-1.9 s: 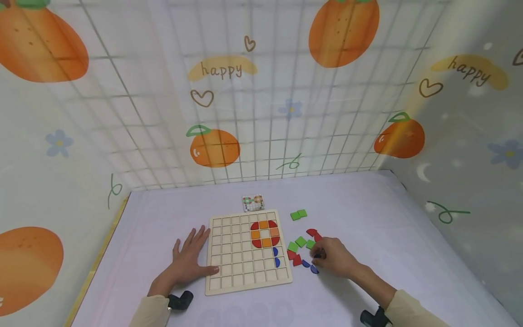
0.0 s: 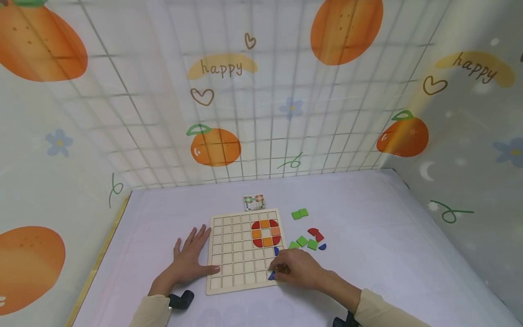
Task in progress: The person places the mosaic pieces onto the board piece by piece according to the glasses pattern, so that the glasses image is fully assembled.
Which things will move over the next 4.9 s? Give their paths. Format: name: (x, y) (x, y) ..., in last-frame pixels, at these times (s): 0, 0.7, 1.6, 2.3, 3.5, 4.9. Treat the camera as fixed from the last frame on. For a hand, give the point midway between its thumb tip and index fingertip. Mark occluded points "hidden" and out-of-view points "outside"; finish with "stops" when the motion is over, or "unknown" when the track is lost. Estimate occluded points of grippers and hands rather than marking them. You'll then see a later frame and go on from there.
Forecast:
green square tile: (302, 241) (302, 241) (302, 241) (301, 240) (245, 235) (246, 235)
green square tile: (297, 215) (297, 215) (297, 215) (297, 215) (297, 215) (283, 211)
right hand: (269, 274) (269, 277) (274, 265) (296, 241) (245, 236) (277, 214)

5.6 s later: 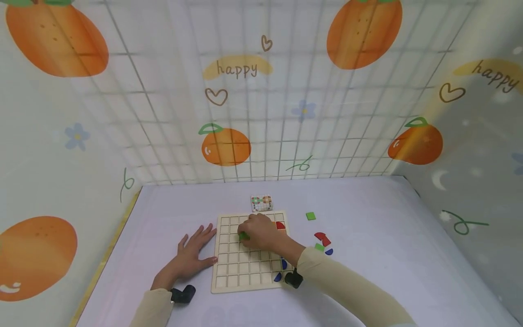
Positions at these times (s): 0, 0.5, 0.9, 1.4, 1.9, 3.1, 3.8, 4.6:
red quarter-circle tile: (320, 236) (320, 236) (319, 236) (318, 236) (315, 232) (247, 224) (242, 228) (243, 228)
right hand: (239, 237) (244, 236) (284, 232) (318, 241) (310, 235) (245, 222) (242, 228) (243, 228)

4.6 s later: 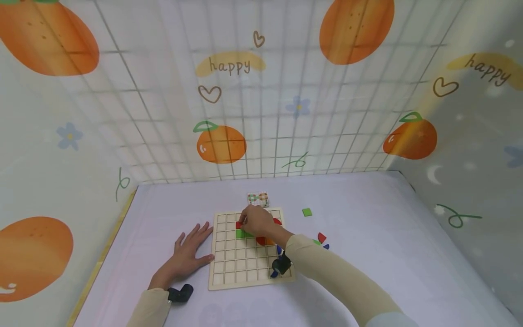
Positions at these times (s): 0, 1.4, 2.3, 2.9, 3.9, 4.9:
green square tile: (307, 212) (305, 215) (229, 224) stops
red quarter-circle tile: (321, 237) (321, 237) (321, 237) (321, 237) hidden (308, 223)
right hand: (239, 226) (298, 216) (225, 226) (228, 228) (291, 227) (303, 228)

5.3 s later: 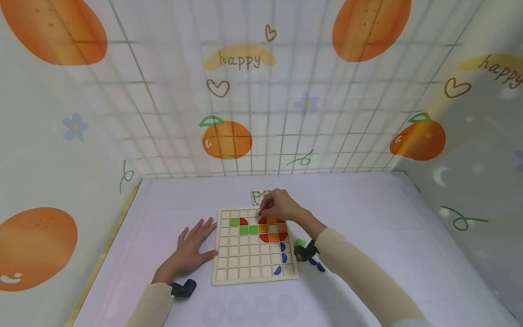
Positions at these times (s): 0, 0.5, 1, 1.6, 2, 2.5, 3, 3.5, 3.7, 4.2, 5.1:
red quarter-circle tile: (261, 213) (226, 219) stops
green square tile: (300, 243) (300, 243) (300, 243) (300, 243) (300, 243) (300, 243) (300, 243) (300, 241) (299, 232) (240, 228) (223, 232)
right hand: (260, 213) (224, 218) (222, 221) (222, 224) (229, 218) (280, 229) (299, 244) (297, 243) (295, 236) (238, 231) (224, 233)

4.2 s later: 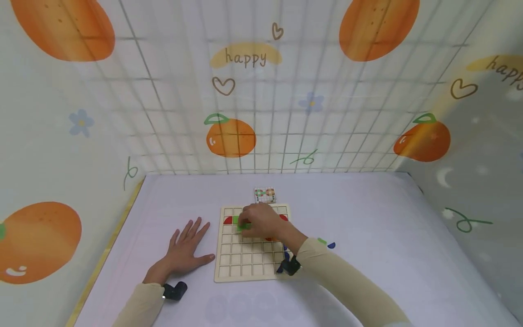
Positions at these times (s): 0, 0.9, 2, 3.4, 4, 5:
green square tile: (244, 226) (226, 229) stops
red quarter-circle tile: hidden hidden (304, 256) (243, 232) (226, 239) (226, 237)
right hand: (241, 229) (227, 231) (300, 252) (239, 231) (219, 237) (224, 238)

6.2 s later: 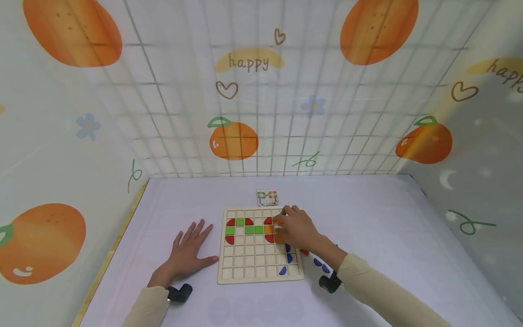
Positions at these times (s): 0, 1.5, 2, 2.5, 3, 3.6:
green square tile: hidden (264, 239) (242, 238) stops
right hand: (272, 226) (259, 241) (236, 242) (232, 240) (243, 239) (295, 246)

